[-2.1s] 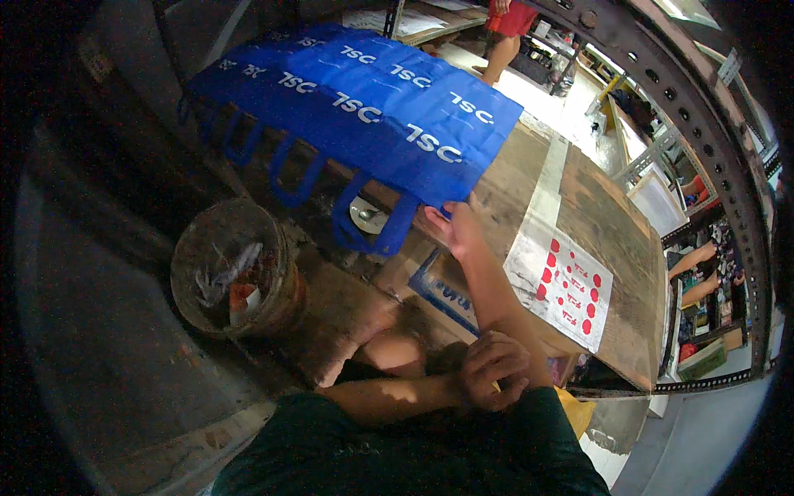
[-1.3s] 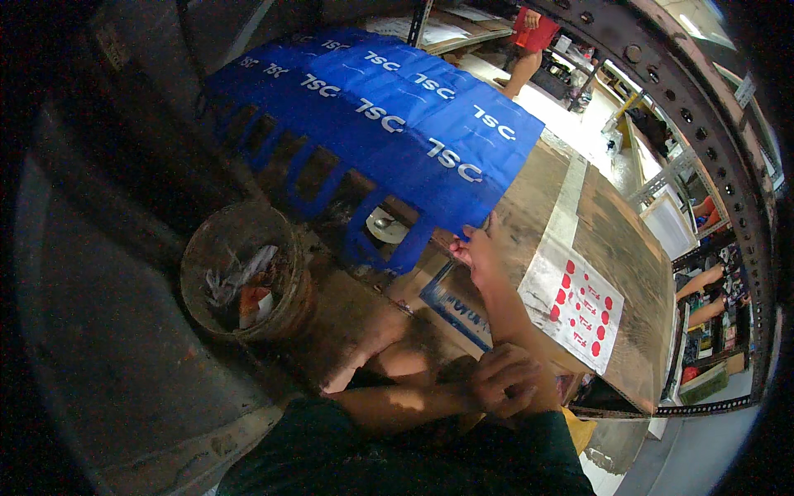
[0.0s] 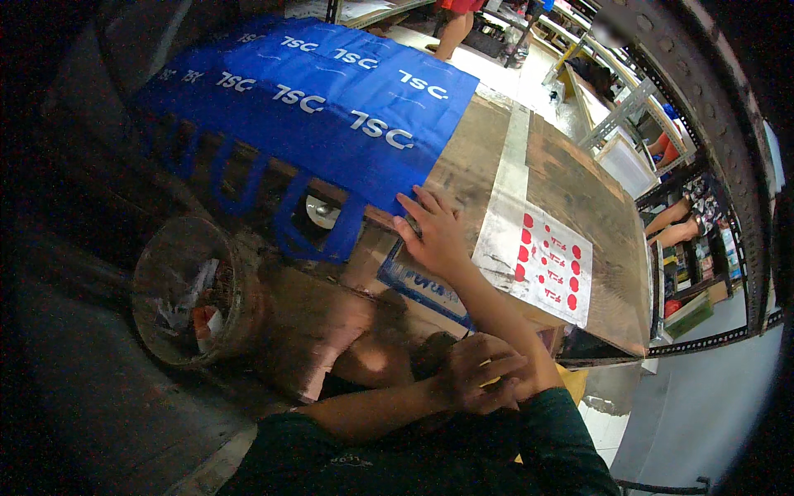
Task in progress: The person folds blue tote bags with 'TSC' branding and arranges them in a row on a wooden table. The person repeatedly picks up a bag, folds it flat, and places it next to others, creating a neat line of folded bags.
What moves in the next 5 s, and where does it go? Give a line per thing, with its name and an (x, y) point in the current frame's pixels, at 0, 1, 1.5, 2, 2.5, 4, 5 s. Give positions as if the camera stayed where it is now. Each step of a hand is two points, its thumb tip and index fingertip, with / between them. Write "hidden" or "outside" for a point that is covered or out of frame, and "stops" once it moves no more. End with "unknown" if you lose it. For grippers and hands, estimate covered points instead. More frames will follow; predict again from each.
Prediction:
blue tote bag with white logo: hidden hidden (777, 264) (757, 235) (752, 230) hidden (444, 299)
left hand: (516, 377)/(523, 359) (481, 343)/(483, 326) (474, 334)/(477, 320) (474, 329)/(478, 318) (492, 344)/(495, 335) unknown
right hand: (398, 222)/(404, 197) (610, 302)/(633, 266) unknown

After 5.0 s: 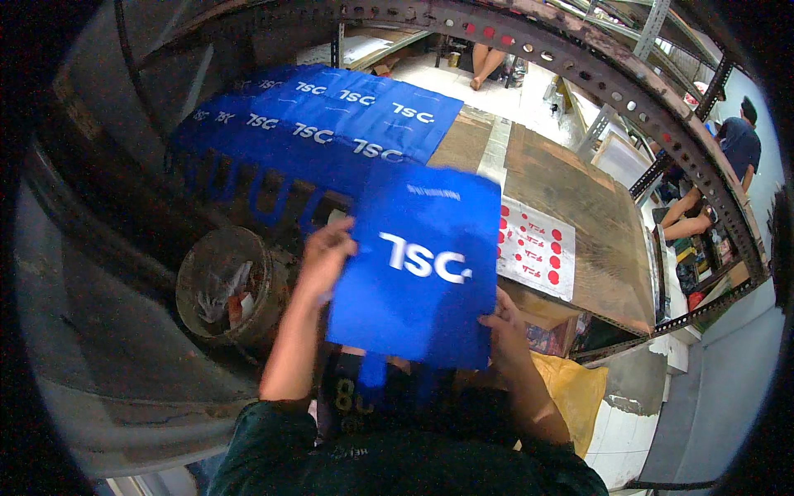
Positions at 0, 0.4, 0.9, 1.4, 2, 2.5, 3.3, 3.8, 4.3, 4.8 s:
blue tote bag with white logo: (422, 263) (478, 291) (495, 121) (475, 143) (478, 138) stops
blue tote bag with white logo: hidden hidden hidden hidden (685, 188) (685, 188) (737, 306) (670, 269) (651, 306) (499, 220)
left hand: (351, 250)/(350, 221) (427, 271)/(438, 248) (446, 102)/(418, 81) (489, 285)/(495, 261) (494, 286)/(497, 265) (493, 288)/(494, 266) (489, 280)/(494, 259) (569, 361)/(595, 296) (561, 348)/(585, 309) (426, 255)/(426, 220)
right hand: (483, 317)/(484, 284) (523, 355)/(534, 327) (531, 181)/(538, 169) (515, 170)/(515, 161) (514, 158)/(515, 156) (509, 165)/(515, 167) (746, 332)/(761, 339) (751, 272)/(757, 243) unknown

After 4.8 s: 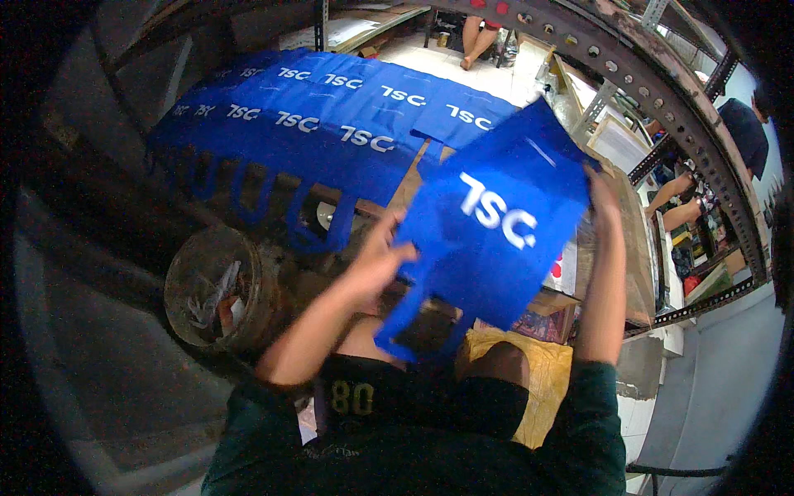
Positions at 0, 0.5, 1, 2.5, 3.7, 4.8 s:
blue tote bag with white logo: (494, 213) (439, 175) (442, 169) stops
blue tote bag with white logo: hidden hidden hidden (765, 281) (724, 385) (574, 245)
left hand: (416, 254)/(413, 216) (386, 190)/(370, 158) (380, 184)/(375, 174) (474, 347)/(495, 331) (561, 369)/(560, 370) (539, 262)/(543, 227)
right hand: (584, 166)/(578, 170) (498, 191)/(505, 177) (495, 197)/(493, 187) (696, 303)/(697, 302) unknown

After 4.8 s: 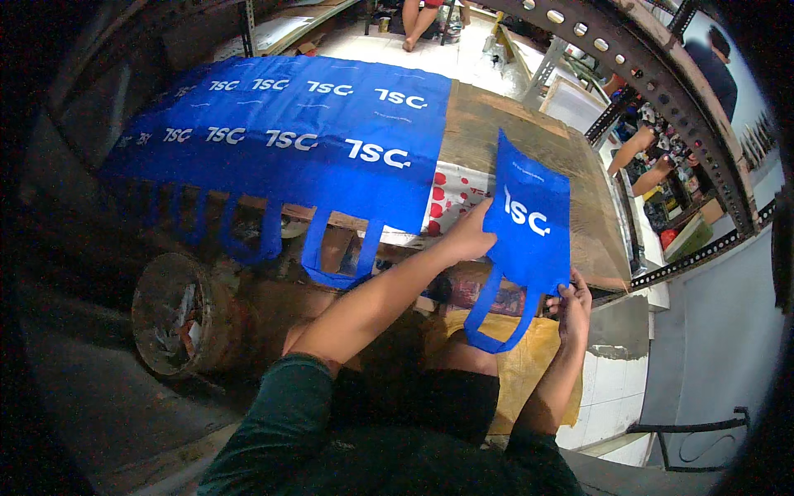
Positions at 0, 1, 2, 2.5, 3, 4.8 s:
blue tote bag with white logo: (528, 217) (473, 118) stops
left hand: (493, 240)/(494, 201) (473, 352)/(485, 321) (463, 342)/(469, 312) (469, 343)/(473, 313) (463, 348)/(470, 320) (438, 348)/(452, 320)
right hand: (562, 286)/(568, 270) (521, 153)/(517, 150) (513, 158)/(519, 150) (527, 164)/(534, 158) (545, 156)/(549, 156) (723, 271)/(735, 275)

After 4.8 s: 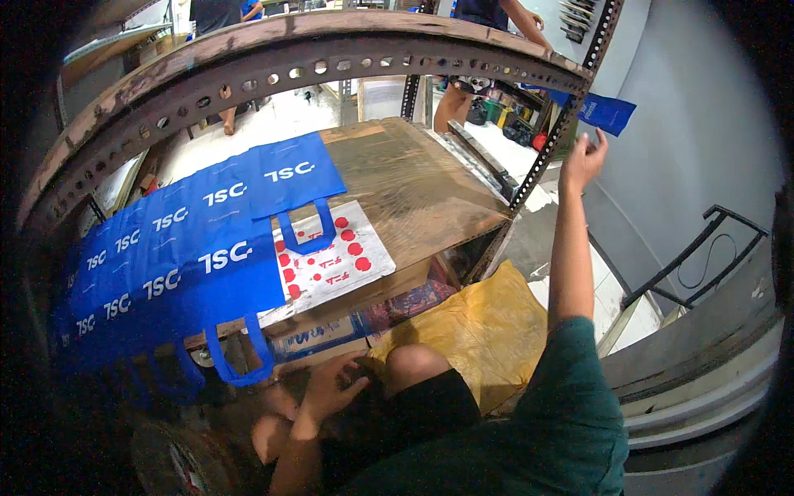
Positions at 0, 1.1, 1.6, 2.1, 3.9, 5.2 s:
blue tote bag with white logo: (599, 112) (627, 214) (479, 265) (315, 212) (302, 231) (302, 231)
left hand: (365, 381)/(359, 352) (431, 364)/(443, 361) (419, 328)/(447, 311) (283, 275)/(253, 246) (307, 407)/(268, 395) (385, 400)/(383, 381)
right hand: (584, 135)/(600, 128) (680, 190)/(680, 186) (540, 171)/(520, 183) (383, 204)/(377, 191) (384, 204)/(382, 198) (442, 238)/(445, 228)

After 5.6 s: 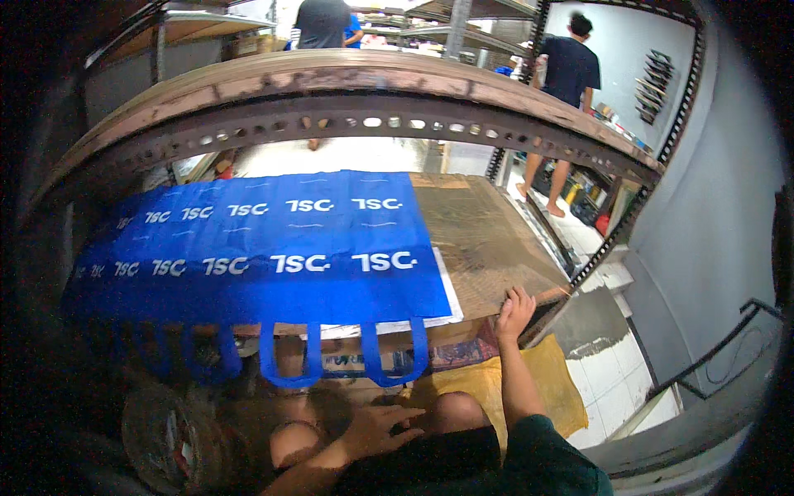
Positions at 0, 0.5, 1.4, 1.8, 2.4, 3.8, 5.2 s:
left hand: (421, 431)/(423, 411) (416, 431)/(417, 406) (405, 434)/(409, 403) (405, 435)/(411, 402) (405, 432)/(409, 398) (404, 436)/(410, 404) (406, 441)/(412, 409)
right hand: (509, 301)/(512, 291) (516, 298)/(517, 288) (522, 298)/(525, 285) (525, 299)/(526, 287) (526, 300)/(528, 289) (520, 301)/(521, 291) (517, 301)/(517, 290)

